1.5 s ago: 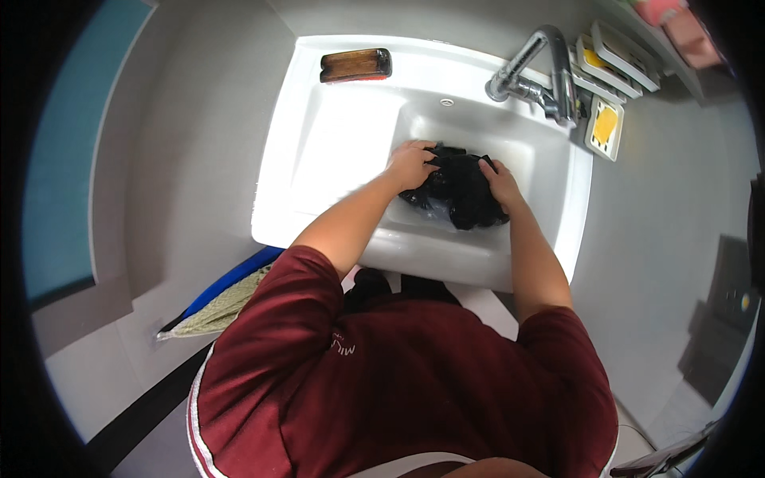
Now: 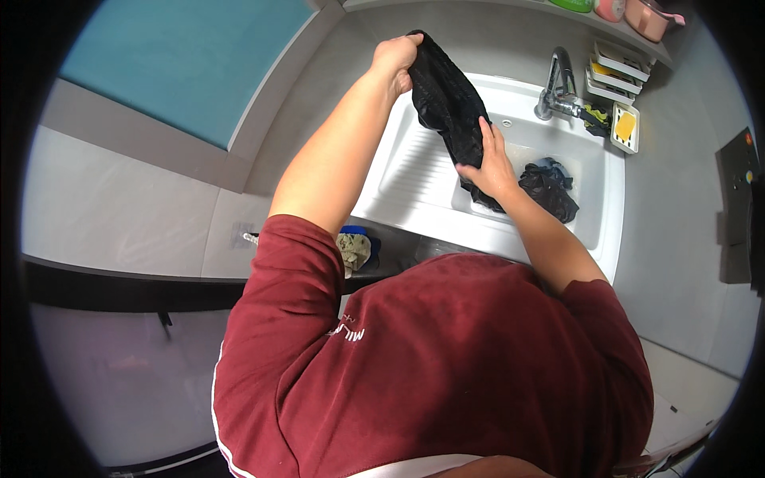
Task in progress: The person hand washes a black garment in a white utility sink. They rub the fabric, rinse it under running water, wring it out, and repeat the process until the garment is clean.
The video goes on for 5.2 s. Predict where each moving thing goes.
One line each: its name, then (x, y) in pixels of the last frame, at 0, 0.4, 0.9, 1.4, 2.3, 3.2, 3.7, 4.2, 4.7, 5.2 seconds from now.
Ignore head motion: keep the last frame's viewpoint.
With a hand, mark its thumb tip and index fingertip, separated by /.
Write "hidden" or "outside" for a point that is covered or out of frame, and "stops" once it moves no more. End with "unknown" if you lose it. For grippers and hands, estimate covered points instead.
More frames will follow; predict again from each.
black garment with drawstrings: (460, 125) (454, 155) (444, 157) (460, 152) (458, 82) (384, 114) (386, 156) (403, 136) (426, 142) (444, 157)
left hand: (423, 33)/(428, 37) (349, 74)/(344, 73) (344, 87)/(351, 89) (419, 39)/(427, 42) (442, 55)/(453, 58) (320, 32)/(347, 27) (318, 110)/(336, 108) (362, 84)/(381, 86) (395, 105)/(391, 65) (431, 106)/(432, 109)
right hand: (466, 168)/(485, 122) (495, 157)/(502, 138) (483, 172)/(502, 168) (443, 81)/(435, 68) outside (530, 196)/(534, 188) (529, 193)/(531, 189) (431, 143)/(446, 98) (412, 139)/(403, 137) (451, 157)/(430, 160)

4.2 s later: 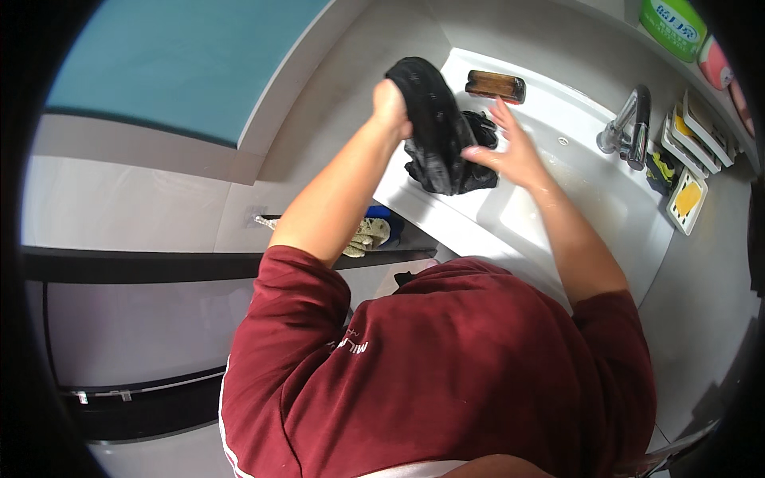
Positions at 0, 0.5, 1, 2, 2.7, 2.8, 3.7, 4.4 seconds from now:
black garment with drawstrings: (440, 134) (463, 147) (477, 170) (505, 162) (499, 111) (501, 108) (500, 109) (460, 121)
left hand: (403, 68)/(425, 73) (434, 101)/(439, 51) (477, 108)/(476, 113) (458, 160)/(459, 148) (532, 146)/(515, 93) (515, 106)/(511, 85) (526, 130)/(527, 127) (479, 98)/(474, 106)
right hand: (470, 147)/(500, 98) (450, 138)/(442, 132) (486, 172)/(462, 168) (487, 144)/(483, 136) (466, 83)/(472, 71) (467, 73)/(471, 66) (479, 59)/(475, 58) (455, 148)/(464, 138)

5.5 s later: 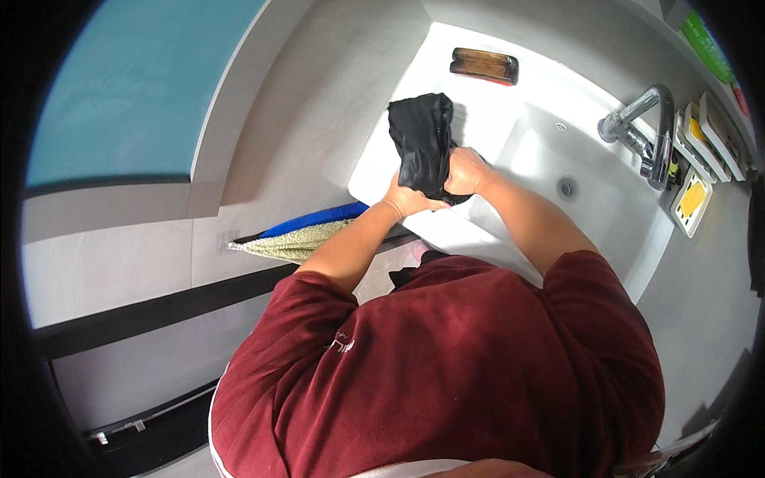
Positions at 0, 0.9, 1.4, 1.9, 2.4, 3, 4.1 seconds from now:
left hand: (445, 211)/(439, 161) (431, 179)/(435, 160) (429, 171)/(430, 151) (407, 183)/(389, 154) (408, 187)/(385, 164) stops
right hand: (450, 178)/(445, 169) (417, 185)/(444, 178) (421, 181)/(433, 151) (566, 196)/(573, 191) (563, 195)/(568, 195) (558, 191)/(567, 199) (561, 189)/(565, 191)

